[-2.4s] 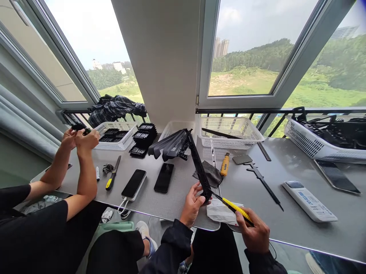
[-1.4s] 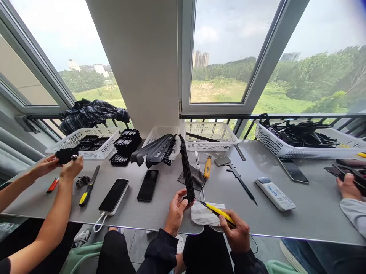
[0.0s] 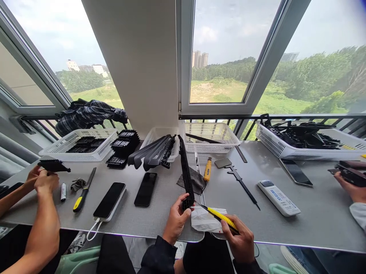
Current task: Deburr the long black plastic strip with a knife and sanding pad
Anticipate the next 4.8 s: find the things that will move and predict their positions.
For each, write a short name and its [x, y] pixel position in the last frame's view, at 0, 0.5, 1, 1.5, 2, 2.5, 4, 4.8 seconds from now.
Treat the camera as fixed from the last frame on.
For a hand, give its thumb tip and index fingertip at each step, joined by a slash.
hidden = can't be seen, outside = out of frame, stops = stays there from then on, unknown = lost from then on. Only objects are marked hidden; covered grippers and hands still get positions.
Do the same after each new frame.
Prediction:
left hand: [192, 208]/[190, 195] [195, 210]/[193, 197] [193, 207]/[190, 194] [193, 207]/[190, 195] [193, 207]/[189, 195] [195, 207]/[190, 196] [199, 210]/[195, 198] [200, 212]/[197, 200]

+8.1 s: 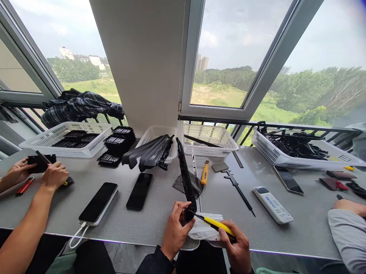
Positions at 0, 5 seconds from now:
long black plastic strip: [185, 177] [187, 185]

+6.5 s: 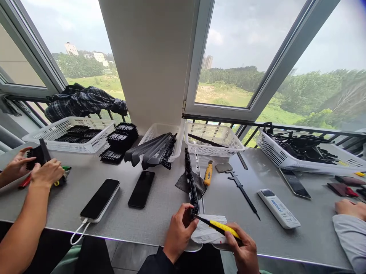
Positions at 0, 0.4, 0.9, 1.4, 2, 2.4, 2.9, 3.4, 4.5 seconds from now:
yellow-handled utility knife: [220, 227] [217, 221] [218, 221] [219, 221] [218, 220] [218, 219] [216, 215] [215, 209] [214, 211]
left hand: [198, 218]/[195, 210] [190, 212]/[184, 214] [187, 211]/[185, 206] [187, 215]/[186, 204] [189, 217]/[188, 204] [193, 216]/[191, 201] [196, 222]/[192, 210] [196, 222]/[191, 198] [190, 219]/[186, 196]
right hand: [225, 231]/[221, 231] [222, 226]/[219, 225] [221, 226]/[219, 225] [223, 226]/[220, 224] [221, 226]/[217, 222] [222, 225]/[218, 220] [220, 224]/[216, 216] [219, 219]/[216, 212] [215, 219]/[214, 213]

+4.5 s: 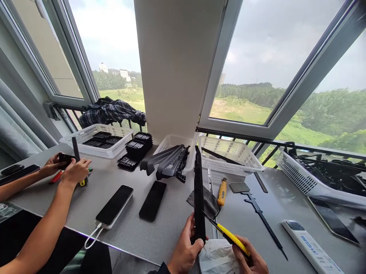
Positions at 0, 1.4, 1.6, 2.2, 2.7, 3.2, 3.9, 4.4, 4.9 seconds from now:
long black plastic strip: [199, 196] [200, 214] [200, 215] [199, 219] [198, 219] [198, 220] [198, 226] [197, 222] [199, 225]
yellow-handled utility knife: [230, 236] [231, 237] [232, 237] [232, 240] [229, 238] [229, 243] stops
left hand: [204, 241]/[198, 213] [199, 226]/[203, 227] [198, 225]/[203, 226] [198, 228]/[200, 221] [197, 224]/[202, 229] [195, 220]/[201, 231] [198, 223]/[201, 234] stops
right hand: [232, 246]/[230, 239] [236, 246]/[232, 238] [236, 247]/[232, 238] [236, 247]/[232, 240] [234, 247]/[230, 241] [235, 250]/[230, 244] [235, 252]/[230, 245] stops

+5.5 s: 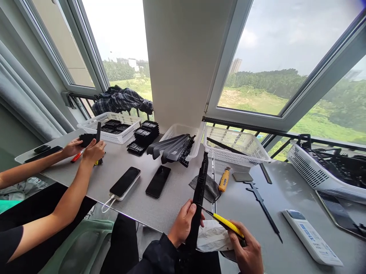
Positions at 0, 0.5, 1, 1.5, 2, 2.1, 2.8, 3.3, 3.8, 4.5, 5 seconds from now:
long black plastic strip: [198, 201] [199, 201] [197, 205] [198, 205] [199, 202] [198, 201] [199, 199] [199, 201] [201, 203] [203, 206] [202, 207]
yellow-handled utility knife: [225, 222] [225, 223] [225, 224] [226, 224] [227, 223] [224, 223] [224, 221] [224, 219] [223, 221] [230, 214] [228, 215]
right hand: [228, 229]/[225, 225] [229, 229]/[225, 225] [229, 231]/[226, 225] [230, 231]/[227, 226] [230, 231]/[227, 225] [229, 231]/[226, 225] [229, 228]/[224, 223] [229, 227]/[224, 222] [228, 226]/[224, 221] [232, 223]/[229, 218] [230, 223]/[227, 218]

